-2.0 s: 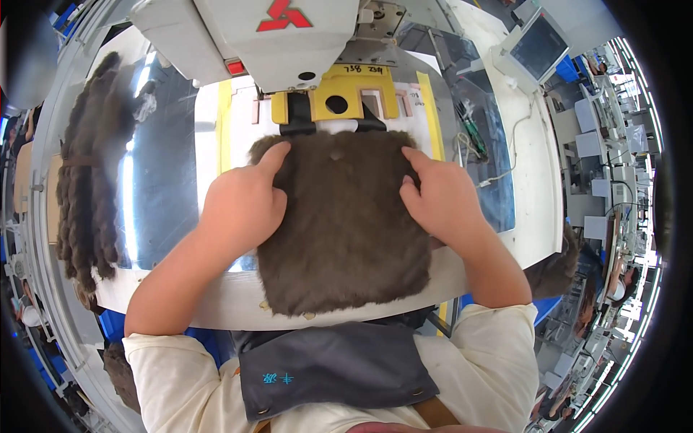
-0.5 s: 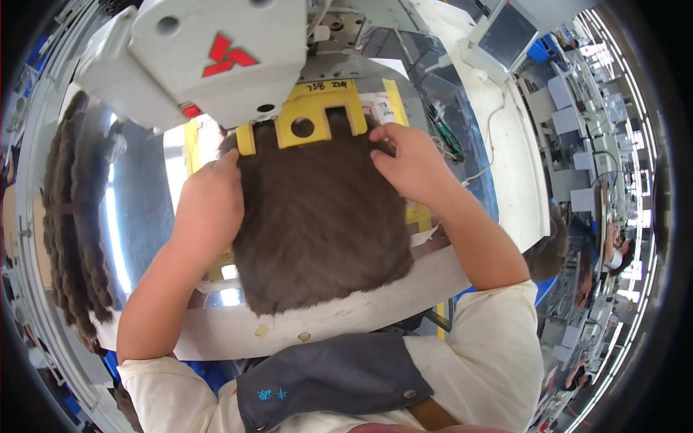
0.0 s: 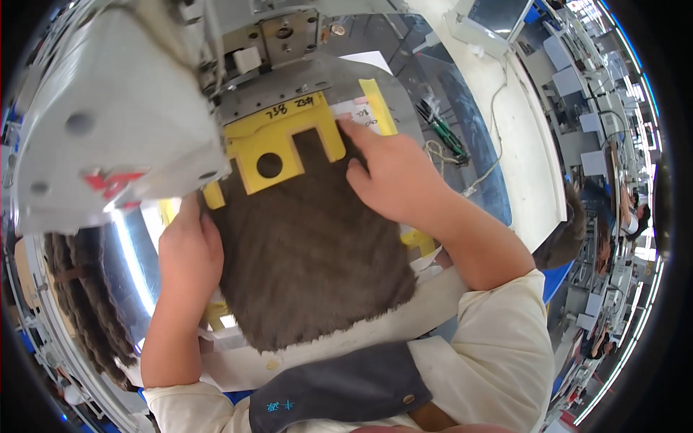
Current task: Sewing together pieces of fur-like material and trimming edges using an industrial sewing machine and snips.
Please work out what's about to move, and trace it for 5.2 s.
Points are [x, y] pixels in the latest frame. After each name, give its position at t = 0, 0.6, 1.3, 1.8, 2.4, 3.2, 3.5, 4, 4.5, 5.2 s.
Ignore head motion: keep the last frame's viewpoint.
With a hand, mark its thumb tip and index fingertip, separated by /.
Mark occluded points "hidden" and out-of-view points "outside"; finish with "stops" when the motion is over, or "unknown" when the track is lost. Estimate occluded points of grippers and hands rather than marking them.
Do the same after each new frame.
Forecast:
brown fur panel: [309, 244] [302, 238] [263, 261] [266, 261] [284, 266] [276, 278] [286, 279] stops
twisted brown fur strip: hidden hidden hidden hidden hidden hidden [78, 263] [46, 255] hidden [306, 276]
left hand: [200, 218]/[194, 197] [201, 225]/[198, 211] [217, 216]/[209, 192] [213, 214]/[209, 193] [206, 211]/[201, 182] [204, 204]/[195, 194] [92, 223]/[83, 224] [25, 246]/[24, 249] unknown
right hand: [355, 163]/[347, 126] [356, 171]/[343, 139] [372, 159]/[360, 128] [371, 159]/[360, 129] [365, 156]/[354, 128] [366, 151]/[356, 120] [359, 152]/[349, 119] [351, 151]/[343, 118] [322, 295]/[298, 206] [317, 277]/[306, 242]

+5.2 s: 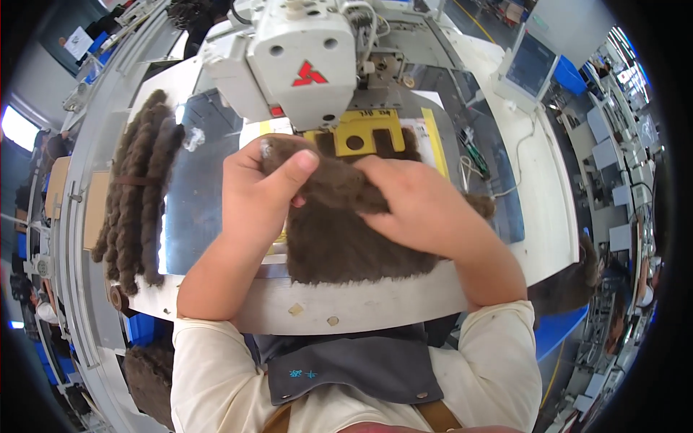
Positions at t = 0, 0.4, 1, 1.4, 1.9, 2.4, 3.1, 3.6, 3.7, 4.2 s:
twisted brown fur strip: [374, 193] [398, 218] [396, 218] [389, 214] [387, 214] [390, 215] [385, 211] [390, 217] [378, 218] [390, 208]
left hand: [309, 156]/[306, 149] [349, 260]/[348, 201] [363, 242]/[348, 219] [352, 223]/[350, 210] [360, 218]/[350, 216] [364, 224]/[353, 221] [361, 209]/[350, 212] [348, 213]/[356, 200] [335, 206]/[348, 183] [334, 232]/[320, 182]
right hand: [375, 210]/[376, 180] [352, 241]/[368, 220] [369, 229]/[364, 193] [376, 234]/[377, 208] [395, 215]/[382, 201] [400, 216]/[385, 205] [403, 208]/[386, 195] [385, 213]/[380, 199] [370, 217]/[367, 195] [364, 227]/[368, 195]

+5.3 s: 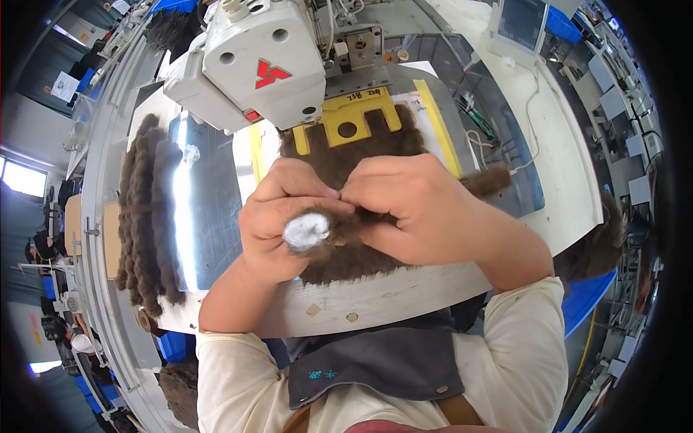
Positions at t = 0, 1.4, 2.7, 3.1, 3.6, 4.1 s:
twisted brown fur strip: [384, 214] [388, 226] [388, 226] [388, 227] [388, 230] [369, 233]
green-handled snips: [478, 119] hidden [475, 76] [467, 77] [453, 98] [376, 181]
left hand: [341, 233]/[342, 200] [341, 196]/[335, 176] [347, 198]/[344, 177] [347, 198]/[344, 177] [356, 209]/[346, 178] [361, 201]/[355, 170]
right hand: [359, 232]/[351, 210] [495, 103]/[501, 97] [466, 91]/[473, 71] [453, 92]/[454, 90] [440, 125]/[421, 63] [364, 250]/[333, 125]

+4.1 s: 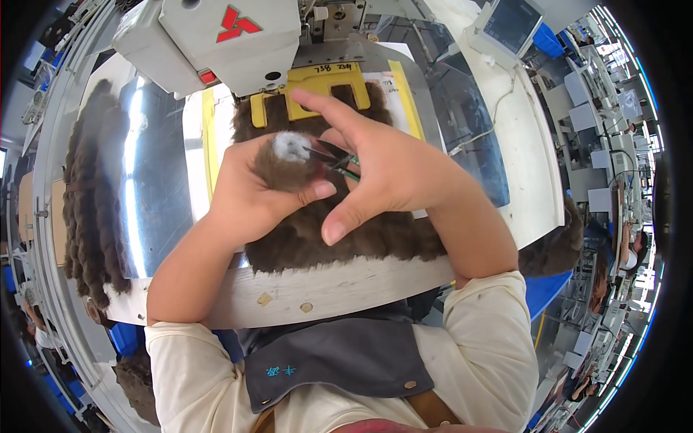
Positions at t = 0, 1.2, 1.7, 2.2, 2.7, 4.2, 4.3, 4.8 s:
twisted brown fur strip: [330, 222] [342, 225] [358, 230] [349, 231] [338, 230] [341, 233] [322, 237] [320, 233]
green-handled snips: [341, 163] hidden [396, 168] [360, 190] [339, 198] [378, 194] [366, 206] [350, 203]
left hand: [324, 185]/[319, 150] [298, 198]/[292, 140] [321, 208]/[310, 172] [322, 206]/[312, 176] [317, 212]/[306, 179] [313, 209]/[308, 182] [308, 210]/[301, 183] [320, 224]/[304, 184]
right hand: [327, 243]/[299, 98] [482, 61]/[504, 48] [367, 187]/[365, 139] [374, 207]/[377, 182] [366, 218]/[360, 194] [381, 214]/[379, 194] [384, 216]/[388, 201] [380, 227]/[387, 218]

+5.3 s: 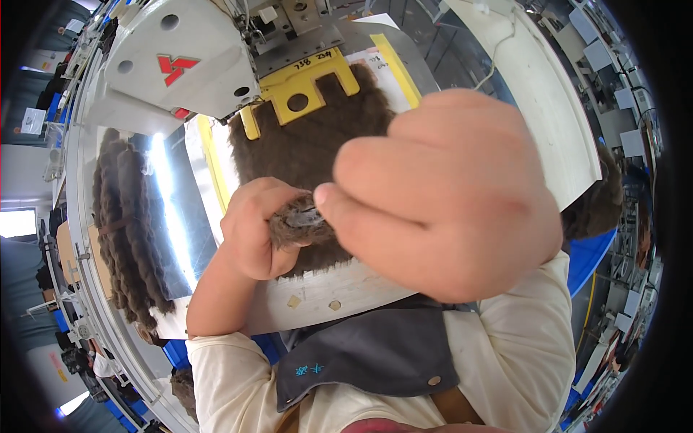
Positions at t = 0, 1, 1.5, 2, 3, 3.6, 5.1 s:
twisted brown fur strip: [319, 238] [311, 239] [305, 241] [300, 241] [337, 234] [339, 228] [317, 201]
green-handled snips: [314, 206] [317, 223] hidden hidden [423, 95] stops
left hand: [319, 222]/[298, 192] [309, 228]/[295, 197] [315, 228]/[301, 200] [320, 227]/[307, 201] [261, 205]/[263, 170] [308, 234]/[296, 159] [263, 167]/[274, 132]
right hand: [365, 211]/[384, 211] [365, 213]/[385, 217] [361, 221]/[381, 223] [359, 224]/[377, 223] [310, 227]/[315, 190] [309, 212]/[306, 187] [276, 116]/[282, 105]

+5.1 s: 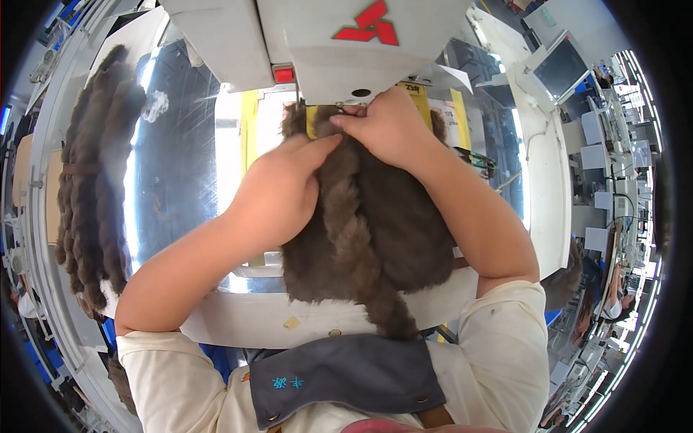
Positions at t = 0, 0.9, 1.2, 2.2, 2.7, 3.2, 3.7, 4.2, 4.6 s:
twisted brown fur strip: [352, 227] [333, 232] [334, 230] [342, 222] [345, 221] [344, 222] [351, 222] [353, 226] [352, 229]
left hand: [306, 171]/[333, 138] [307, 161]/[313, 151] [308, 155]/[313, 147] [310, 160]/[312, 143] [305, 159]/[314, 135] [303, 156]/[316, 132] [308, 180]/[326, 140] [311, 189]/[336, 166] [310, 190]/[328, 168]
right hand: [336, 120]/[345, 112] [341, 111]/[343, 104] [342, 105]/[344, 99] [351, 160]/[337, 136] [349, 152]/[343, 138] [348, 151]/[345, 141] [356, 142]/[351, 138] [362, 144]/[348, 134] [367, 135]/[347, 129]

